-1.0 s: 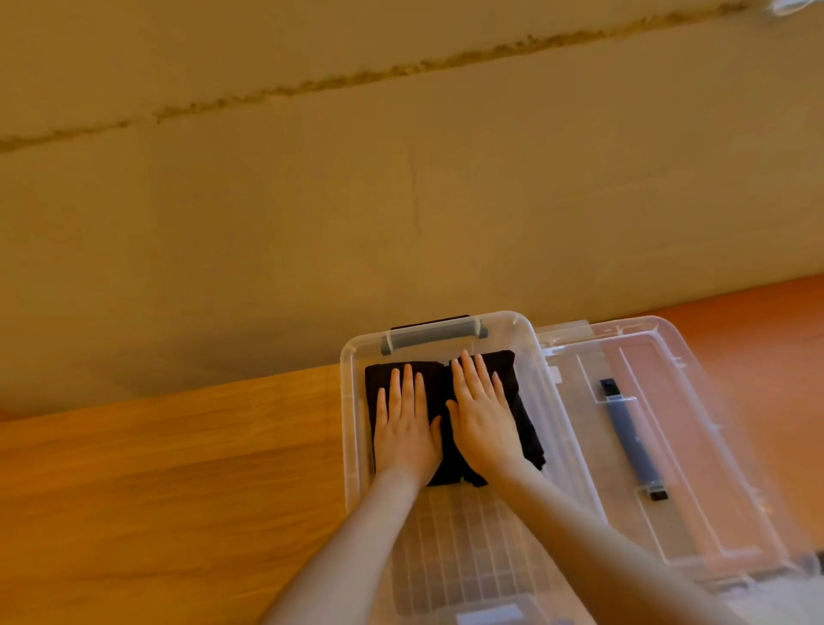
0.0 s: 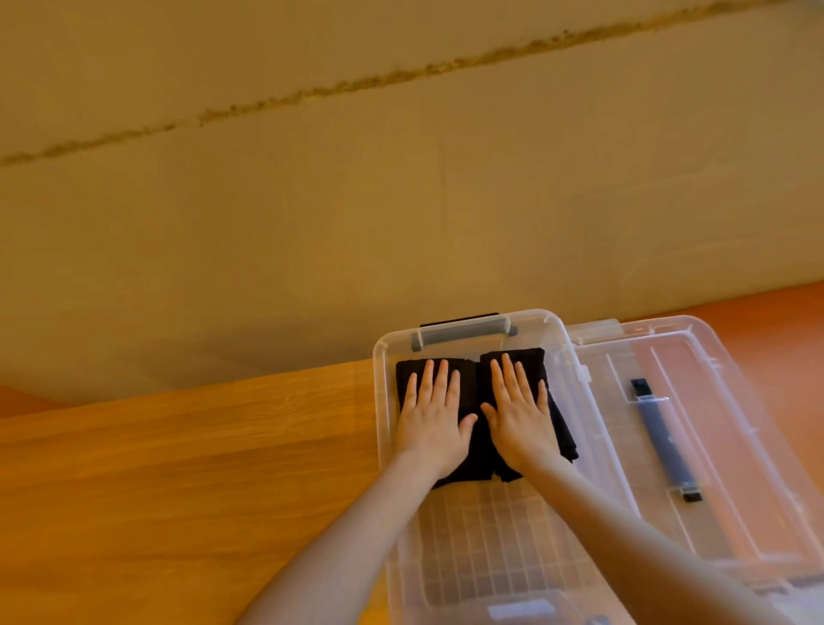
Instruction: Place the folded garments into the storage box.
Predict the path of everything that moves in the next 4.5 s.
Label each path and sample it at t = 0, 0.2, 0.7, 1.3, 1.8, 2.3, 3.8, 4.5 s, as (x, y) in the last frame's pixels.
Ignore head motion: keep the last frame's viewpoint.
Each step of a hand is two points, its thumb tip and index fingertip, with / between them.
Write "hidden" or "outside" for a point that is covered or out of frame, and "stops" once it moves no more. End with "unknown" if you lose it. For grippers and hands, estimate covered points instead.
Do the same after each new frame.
clear plastic storage box: (500, 477) (511, 479) (397, 445) (321, 459) (343, 449) stops
clear plastic lid with black handle: (680, 445) (680, 445) (680, 445) (680, 445) (680, 445) (671, 441) (369, 413) (378, 419)
left hand: (470, 403)/(453, 360) (434, 405)/(426, 360) (331, 445)/(323, 399) (276, 611)/(319, 490) (461, 557)/(431, 464) (482, 549)/(449, 460) (188, 394)/(196, 401) (223, 436)/(209, 422)
right hand: (485, 395)/(501, 358) (425, 455)/(457, 409) (327, 540)/(386, 488) (380, 519)/(415, 439) (565, 504)/(616, 460) (615, 529)/(592, 468) (396, 293)/(402, 276) (463, 392)/(469, 343)

